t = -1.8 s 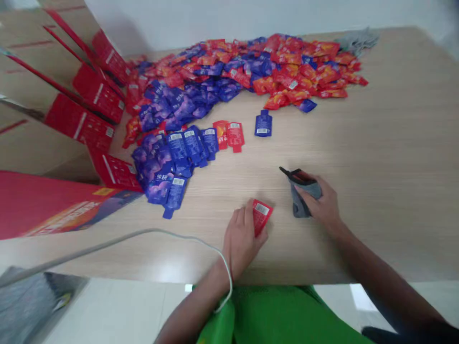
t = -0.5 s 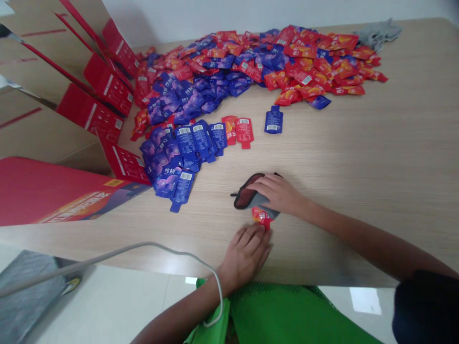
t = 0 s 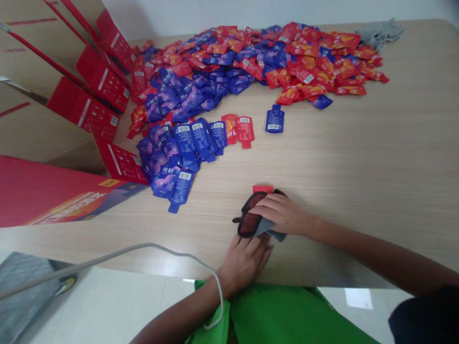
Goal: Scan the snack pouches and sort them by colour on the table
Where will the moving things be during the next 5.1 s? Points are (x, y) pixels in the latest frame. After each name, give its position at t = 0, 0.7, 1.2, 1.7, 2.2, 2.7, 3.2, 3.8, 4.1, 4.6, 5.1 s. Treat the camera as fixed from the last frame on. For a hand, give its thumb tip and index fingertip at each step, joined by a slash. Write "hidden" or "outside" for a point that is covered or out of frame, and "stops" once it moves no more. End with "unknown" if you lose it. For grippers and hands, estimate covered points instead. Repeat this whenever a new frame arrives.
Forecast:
red snack pouch: (263, 192) (266, 227) (264, 192) (264, 206) (264, 206) (266, 193) (266, 204) (249, 184) (204, 163) (230, 133) (242, 122)
sunglasses wrapped in grey cloth: (259, 215) (260, 208) (260, 217) (267, 168) (260, 176) (261, 216) (305, 161) (316, 178) (315, 180) (313, 180) (310, 181)
left hand: (270, 250)/(271, 236) (270, 251)/(272, 237) (270, 249)/(271, 242) (270, 250)/(273, 235) (270, 249)/(272, 235) (270, 249)/(272, 240) (287, 237)/(269, 214) (244, 194)/(241, 176) (207, 169)/(194, 157) (239, 142)/(222, 125) (270, 153)/(270, 142)
right hand: (262, 222)/(250, 212) (260, 214)/(250, 204) (265, 221)/(253, 211) (269, 175)/(261, 156) (263, 178)/(254, 167) (263, 222)/(253, 211) (300, 159)/(305, 144) (310, 175)/(313, 162) (311, 176)/(312, 163) (309, 176)/(309, 164) (307, 177)/(305, 165)

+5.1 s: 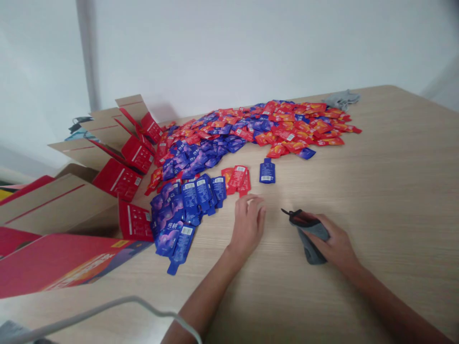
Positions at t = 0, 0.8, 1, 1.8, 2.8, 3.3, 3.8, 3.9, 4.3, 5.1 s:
red snack pouch: (277, 151) (277, 151) (278, 161) (285, 241) (280, 271) (279, 283) (275, 227) (278, 221) (271, 243) (265, 243)
sunglasses wrapped in grey cloth: (310, 234) (301, 238) (302, 238) (324, 222) (323, 222) (281, 263) (280, 215) (297, 200) (280, 225) (266, 278)
left hand: (261, 209)/(261, 199) (284, 151)/(278, 146) unknown
right hand: (305, 231)/(302, 217) (300, 236)/(293, 221) (299, 235)/(293, 221) (317, 217)/(319, 205) (316, 217)/(319, 205) (288, 274)/(278, 252) (278, 212)/(275, 198) (289, 197)/(290, 183) (277, 226)/(274, 213) (273, 279)/(261, 262)

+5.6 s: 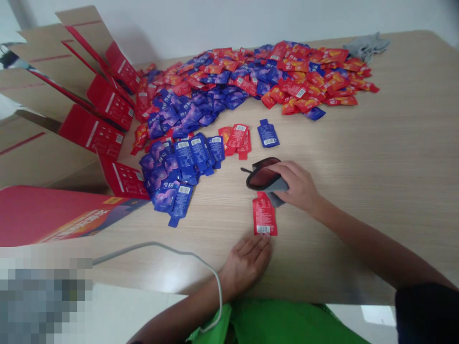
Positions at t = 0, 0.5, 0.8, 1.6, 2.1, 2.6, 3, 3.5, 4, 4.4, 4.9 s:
red snack pouch: (265, 215) (264, 214) (262, 201) (265, 218) (262, 201) (262, 199) (264, 214) (264, 216) (262, 200) (264, 215) (264, 215)
sunglasses wrapped in grey cloth: (268, 180) (261, 174) (260, 227) (259, 199) (261, 225) (259, 226) (260, 175) (259, 195) (259, 225) (263, 181) (260, 193)
right hand: (269, 189)/(262, 175) (262, 180)/(255, 169) (262, 228)/(252, 218) (260, 204)/(251, 193) (262, 228)/(254, 217) (265, 227)/(253, 216) (263, 182)/(255, 169) (260, 198)/(252, 187) (261, 229)/(251, 219) (264, 187)/(256, 173) (261, 195)/(254, 184)

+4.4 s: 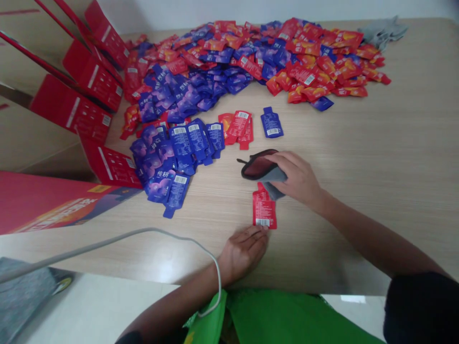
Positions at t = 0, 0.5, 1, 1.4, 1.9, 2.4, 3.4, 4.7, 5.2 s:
red snack pouch: (264, 207) (264, 208) (267, 207) (265, 206) (283, 196) (276, 201) (264, 217) (266, 205) (265, 215)
sunglasses wrapped in grey cloth: (265, 172) (260, 185) (331, 176) (325, 186) (329, 186) (321, 186) (264, 205) (276, 189) (265, 197)
left hand: (265, 245)/(271, 239) (266, 245)/(272, 241) (274, 196)/(263, 186) (277, 193)/(269, 182) (282, 221)/(285, 221) (271, 252)/(276, 237) (271, 249)/(274, 236) (259, 241)/(268, 232) (263, 242)/(269, 233)
right hand: (266, 179)/(259, 164) (262, 187)/(255, 175) (324, 171)/(330, 157) (321, 181)/(325, 169) (325, 180)/(328, 168) (315, 188)/(318, 170) (261, 213)/(254, 201) (273, 185)/(269, 171) (264, 205)/(256, 193)

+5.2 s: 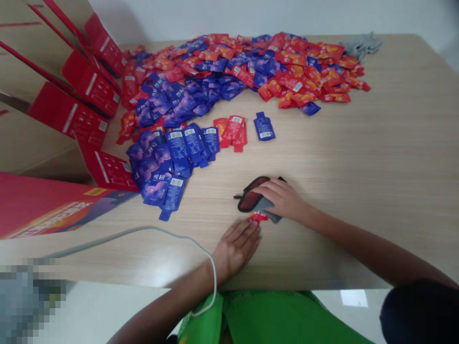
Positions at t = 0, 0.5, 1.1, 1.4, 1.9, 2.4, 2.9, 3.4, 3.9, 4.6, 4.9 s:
red snack pouch: (259, 215) (264, 190) (258, 214) (258, 212) (263, 189) (257, 221) (253, 217) (255, 198) (255, 201) (256, 197) (259, 198)
sunglasses wrapped in grey cloth: (259, 198) (252, 216) (257, 192) (257, 195) (251, 212) (254, 198) (253, 200) (260, 162) (253, 203) (294, 157) (334, 187)
left hand: (258, 242)/(263, 233) (257, 241)/(262, 235) (256, 241)/(263, 233) (256, 240)/(263, 233) (256, 239)/(262, 234) (257, 239)/(261, 234) (257, 237)/(262, 229) (257, 239)/(263, 231) (257, 238)/(262, 232) (256, 232)/(261, 221) (260, 199)/(268, 189)
right hand: (259, 206)/(251, 194) (258, 215)/(247, 200) (262, 197)/(253, 180) (257, 200)/(248, 188) (254, 214)/(244, 202) (259, 202)/(250, 189) (250, 207)/(243, 193) (260, 167)/(254, 153) (254, 209)/(245, 199) (290, 159)/(291, 143) (327, 183)/(335, 170)

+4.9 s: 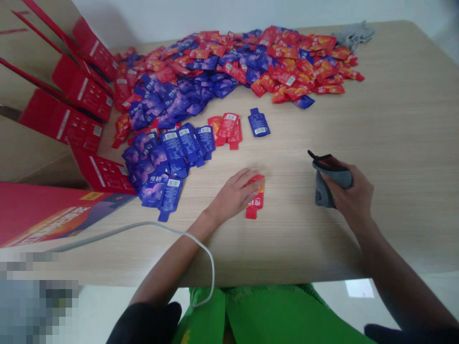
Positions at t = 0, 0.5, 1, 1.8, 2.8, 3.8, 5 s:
red snack pouch: (255, 194) (263, 203) (263, 204) (248, 215) (258, 202) (284, 204) (266, 212)
sunglasses wrapped in grey cloth: (331, 179) (330, 192) (253, 206) (252, 200) (284, 174) (324, 181) (300, 217)
left hand: (256, 195)/(264, 184) (252, 220)/(251, 205) (253, 236)/(256, 224) (255, 237)/(257, 229) (258, 236)/(258, 226) (270, 220)/(277, 221) (258, 250)/(266, 241)
right hand: (323, 175)/(331, 161) (323, 188)/(329, 174) (257, 210)/(251, 194) (252, 209)/(245, 193) (285, 177)/(286, 162) (322, 179)/(331, 165) (293, 204)/(289, 199)

